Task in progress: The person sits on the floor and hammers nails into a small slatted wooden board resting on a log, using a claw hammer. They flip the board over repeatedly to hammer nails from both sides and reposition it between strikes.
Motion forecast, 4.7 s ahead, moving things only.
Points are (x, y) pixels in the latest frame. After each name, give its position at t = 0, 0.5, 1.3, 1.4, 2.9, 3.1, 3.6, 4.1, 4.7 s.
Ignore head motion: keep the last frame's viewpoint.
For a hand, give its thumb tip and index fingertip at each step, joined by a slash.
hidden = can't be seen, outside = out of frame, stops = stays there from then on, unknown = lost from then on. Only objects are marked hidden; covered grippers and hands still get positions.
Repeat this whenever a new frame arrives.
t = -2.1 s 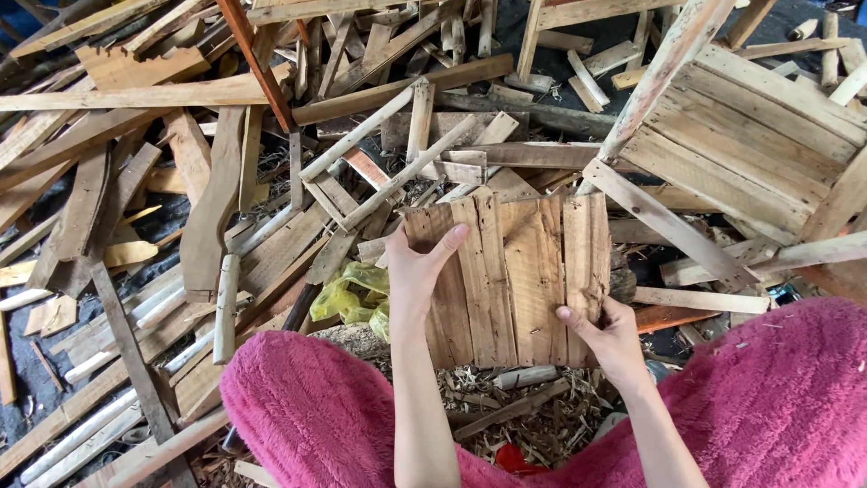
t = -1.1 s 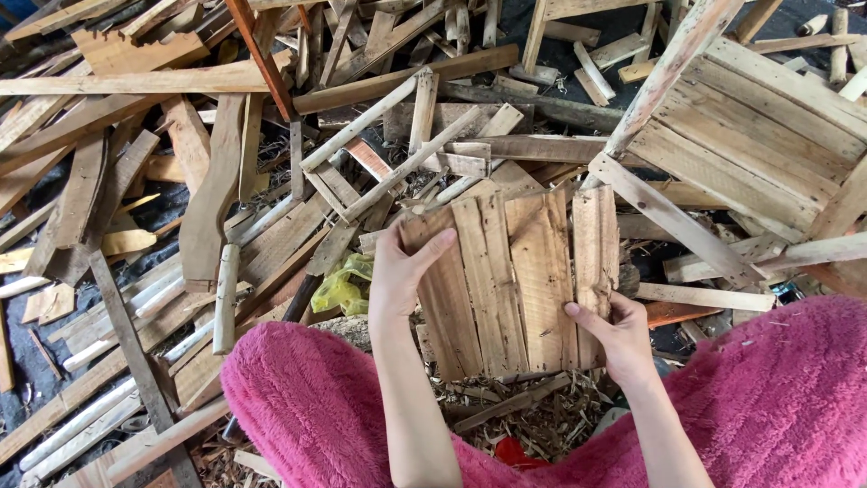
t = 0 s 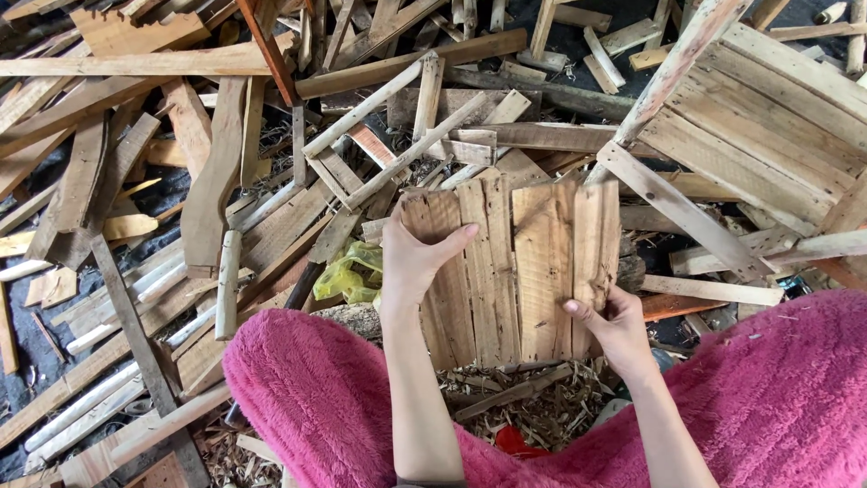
small slatted wooden board: (515, 274) (520, 270) (491, 260) (487, 259) (499, 255) (497, 253) (496, 253) (494, 253) (508, 273)
left hand: (485, 237)/(444, 200) (497, 240)/(457, 206) (443, 222)/(410, 204) (440, 223)/(406, 206) (458, 230)/(424, 208) (455, 233)/(420, 209) (454, 235)/(412, 204) (439, 220)/(408, 209) (459, 237)/(438, 244)
right hand: (566, 306)/(575, 299) (568, 305)/(579, 297) (607, 311)/(587, 278) (603, 323)/(588, 285) (579, 308)/(588, 274) (582, 309)/(589, 277) (594, 313)/(598, 283) (613, 312)/(605, 268) (584, 282)/(589, 267)

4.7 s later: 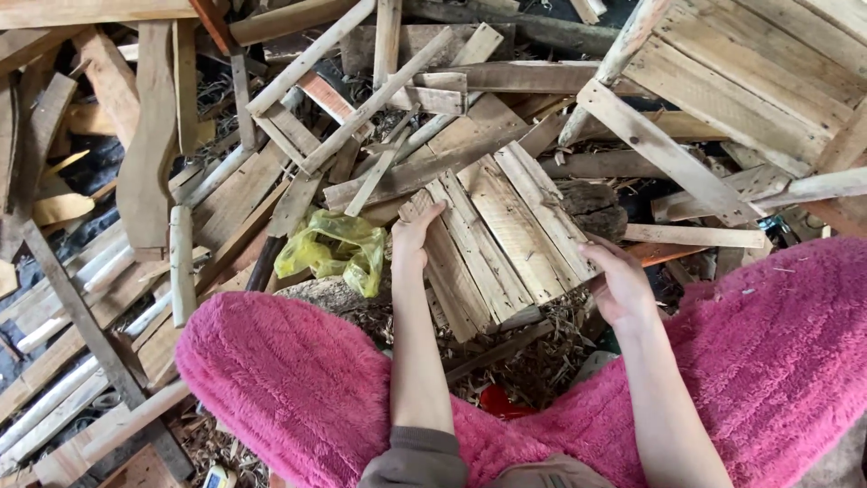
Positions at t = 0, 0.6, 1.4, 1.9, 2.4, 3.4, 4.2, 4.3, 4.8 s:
small slatted wooden board: (499, 240) (495, 243) (476, 240) (476, 237) (476, 236) (477, 233) (474, 234) (474, 234) (478, 241)
claw hammer with black grip: hidden hidden hidden hidden hidden hidden (552, 290) (552, 280) (569, 285)
left hand: (445, 203)/(423, 211) (435, 214)/(421, 222) (427, 208)/(389, 223) (426, 210)/(390, 222) (498, 207)/(515, 196) (514, 213)/(523, 203) (512, 215)/(518, 203) (512, 216)/(518, 200) (513, 219)/(522, 207)
right hand: (579, 247)/(584, 230) (570, 237)/(576, 226) (548, 237)/(568, 224) (549, 233)/(571, 226) (549, 232)/(577, 231) (555, 278)/(558, 275) (554, 256)/(560, 223) (561, 244)/(561, 191) (566, 242)/(561, 208)

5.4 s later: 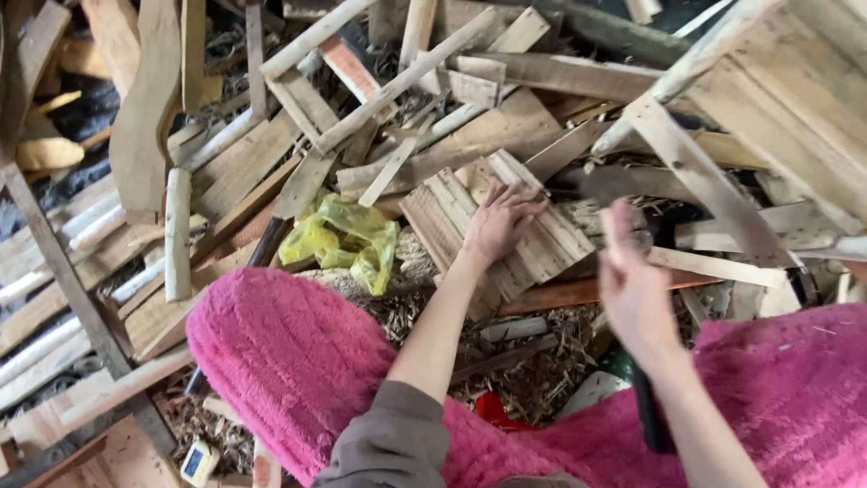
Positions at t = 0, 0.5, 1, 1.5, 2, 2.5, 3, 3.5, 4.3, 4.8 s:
small slatted wooden board: (494, 230) (497, 230) (496, 235) (501, 236) (490, 243) (503, 186) (544, 189) (564, 211) (595, 359) (577, 215)
claw hammer with black grip: (634, 319) (675, 355) (637, 356) (618, 374) stops
left hand: (535, 214)/(546, 202) (533, 214)/(549, 199) (442, 185)/(442, 172) (428, 226)/(429, 238) (432, 220)/(420, 232) (422, 179)/(409, 161) (477, 174)/(455, 148) (506, 199)/(490, 186) (496, 462)/(560, 411) (577, 235)/(601, 222)
right hand: (598, 252)/(606, 200) (629, 292)/(653, 235) (594, 252)/(609, 241) (567, 243)/(577, 234) (555, 244)/(559, 243) (593, 230)/(592, 218) (646, 229)/(643, 216) (648, 231)/(645, 216) (663, 265)/(679, 186) (659, 231)/(619, 236)

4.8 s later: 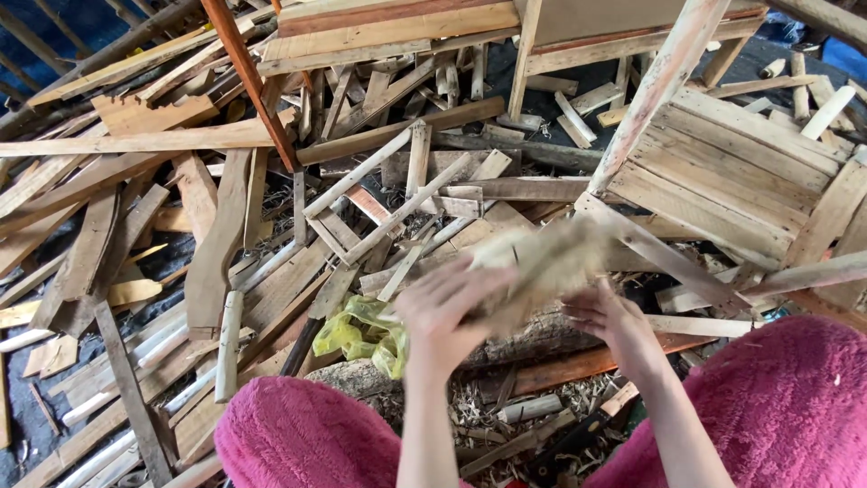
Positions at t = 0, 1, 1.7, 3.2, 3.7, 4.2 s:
small slatted wooden board: (522, 275) (542, 264) (521, 279) (502, 285) stops
claw hammer with black grip: (596, 420) (596, 420) (596, 420) (596, 420) (580, 412) (574, 391)
left hand: (505, 286)/(516, 273) (555, 308)/(564, 277) (513, 332)/(490, 330) (519, 324)/(512, 329) (511, 317)/(506, 323) (510, 313)/(512, 320)
right hand: (604, 285)/(577, 294) (580, 285)/(588, 282) (551, 304)/(562, 300) (601, 368)/(629, 382) (660, 384)/(642, 382) (633, 353)/(645, 361)

